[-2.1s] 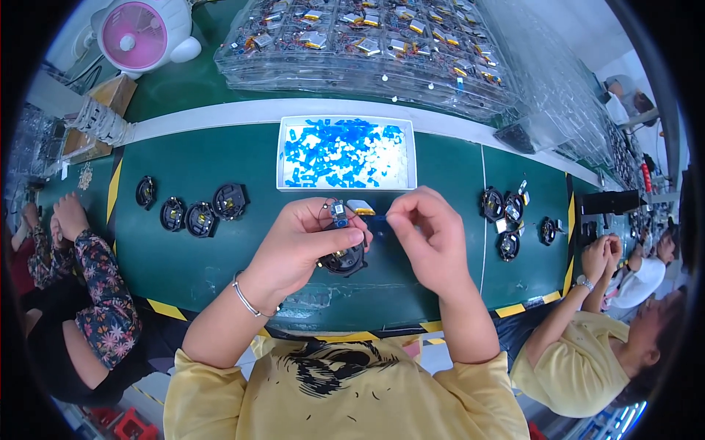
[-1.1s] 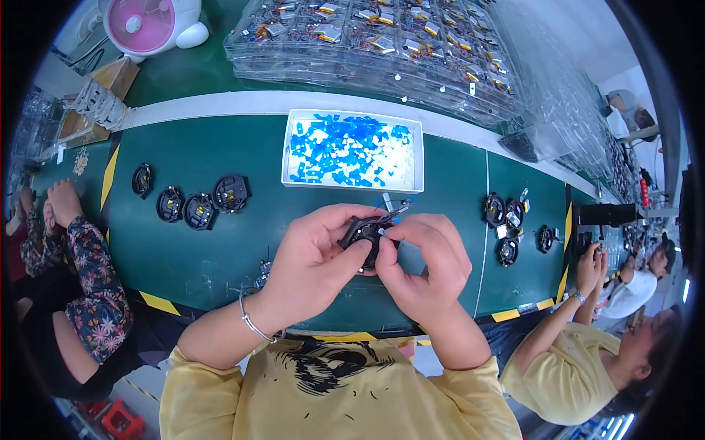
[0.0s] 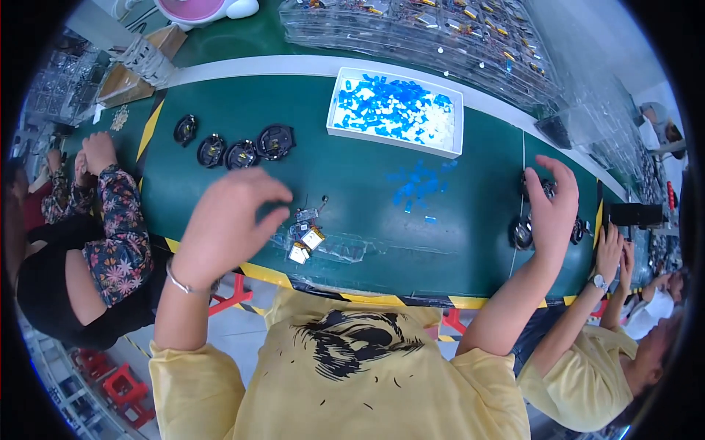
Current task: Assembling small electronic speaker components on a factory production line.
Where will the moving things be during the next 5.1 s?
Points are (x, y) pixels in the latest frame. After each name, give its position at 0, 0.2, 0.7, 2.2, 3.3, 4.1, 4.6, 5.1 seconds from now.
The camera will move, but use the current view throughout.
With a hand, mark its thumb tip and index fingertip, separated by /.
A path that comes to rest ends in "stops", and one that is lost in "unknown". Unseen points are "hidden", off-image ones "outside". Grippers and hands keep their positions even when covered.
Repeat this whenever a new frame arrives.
round black plastic housing: (275, 142) (275, 142) (275, 142) (275, 142) (399, 182) (404, 186) (404, 191) (399, 187)
wired circuit board with battery: (516, 218) (532, 228) stops
wired circuit board with battery: (311, 231) (309, 238) (377, 172) (405, 183) (456, 197) (451, 210) (445, 209) (435, 201)
left hand: (288, 212)/(292, 191) (289, 241)/(292, 228) (360, 186)/(360, 158) (399, 189)/(398, 187) (396, 179)/(404, 165) (402, 187)/(421, 159) (395, 197)/(418, 168) (395, 193)/(417, 165)
right hand: (522, 176)/(526, 164) (402, 205)/(397, 179) (404, 197)/(404, 180) (458, 148)/(448, 126) (436, 192)/(442, 181) (425, 195)/(439, 187) (423, 195)/(435, 186) (419, 193)/(426, 181)

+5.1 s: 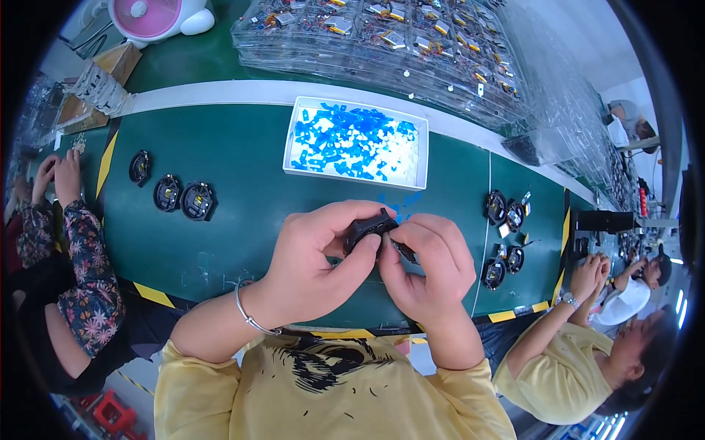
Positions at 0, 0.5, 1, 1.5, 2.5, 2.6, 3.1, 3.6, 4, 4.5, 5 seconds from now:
round black plastic housing: (369, 233) (361, 226) (352, 225) (353, 244) (343, 237) (348, 242) (368, 240) (360, 235) (368, 235) (500, 238) (500, 238)
wired circuit board with battery: (405, 251) (398, 229) (399, 228) (375, 200) (353, 194) (359, 199) (396, 209) (389, 207) (390, 210) hidden hidden
wired circuit board with battery: (302, 286) (302, 286) (302, 286) (302, 286) (302, 286) (302, 286) (302, 286) (302, 286) (302, 286) (309, 277) (361, 258)
left hand: (365, 240)/(387, 212) (363, 211)/(375, 208) (358, 213)/(370, 209) (370, 217)/(379, 219) (367, 206)/(368, 206) (367, 212)/(372, 204) (365, 244)/(387, 212) (363, 236)/(380, 211) (375, 229)/(383, 213) (309, 258)/(313, 254) (367, 264)/(384, 258)
right hand: (389, 239)/(396, 232) (390, 240)/(395, 213) (399, 240)/(409, 212) (400, 226)/(402, 215) (385, 232)/(389, 224) (383, 233)/(386, 229) (390, 239)/(397, 233) (388, 240)/(385, 234) (401, 215)/(406, 200) (432, 208)/(433, 195) (389, 242)/(385, 225)

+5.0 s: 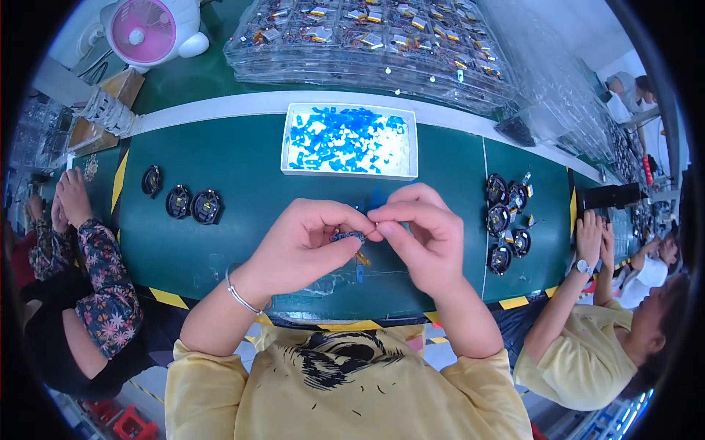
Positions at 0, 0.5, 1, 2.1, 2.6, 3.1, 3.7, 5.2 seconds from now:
round black plastic housing: (207, 207) (207, 207) (207, 207) hidden (275, 192) (266, 223) (347, 209) (343, 216)
wired circuit board with battery: (352, 243) (366, 223) (373, 217) (402, 216) (409, 209) (407, 215) (415, 233) (381, 220)
left hand: (362, 251)/(377, 243) (353, 230)/(366, 221) (357, 235)/(364, 226) (254, 192)/(241, 159) (263, 199)/(251, 181) (264, 205)/(248, 184) (350, 208)/(364, 192) (352, 207)/(358, 202)
right hand: (383, 229)/(375, 211) (384, 218)/(385, 210) (385, 220)/(386, 215) (407, 207)/(407, 197) (399, 211)/(400, 201) (394, 210)/(396, 204) (400, 219)/(408, 215) (371, 230)/(376, 200)

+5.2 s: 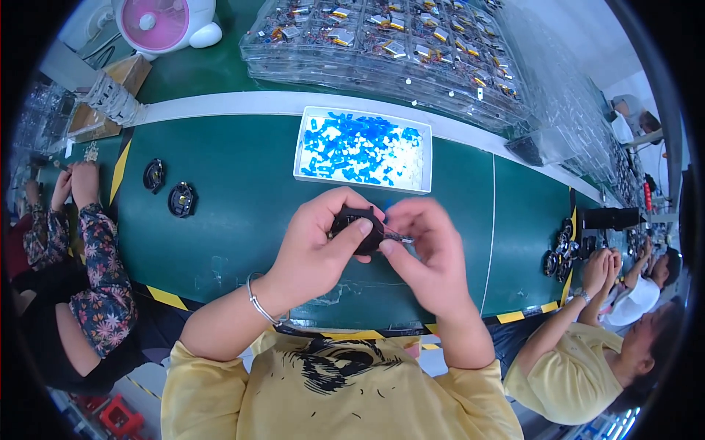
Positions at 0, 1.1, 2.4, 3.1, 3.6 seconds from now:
round black plastic housing: (358, 230) (355, 250) (330, 234) (332, 249) (341, 251)
wired circuit board with battery: (397, 236) (384, 251) (337, 209) (340, 209) (353, 210)
left hand: (367, 221)/(373, 216) (379, 261)/(376, 247) (345, 232)/(344, 231) (351, 230)/(355, 229) (353, 223)/(354, 229)
right hand: (384, 244)/(391, 215) (399, 243)/(398, 224) (354, 248)/(359, 245) (376, 223)/(383, 222) (364, 253)/(369, 240)

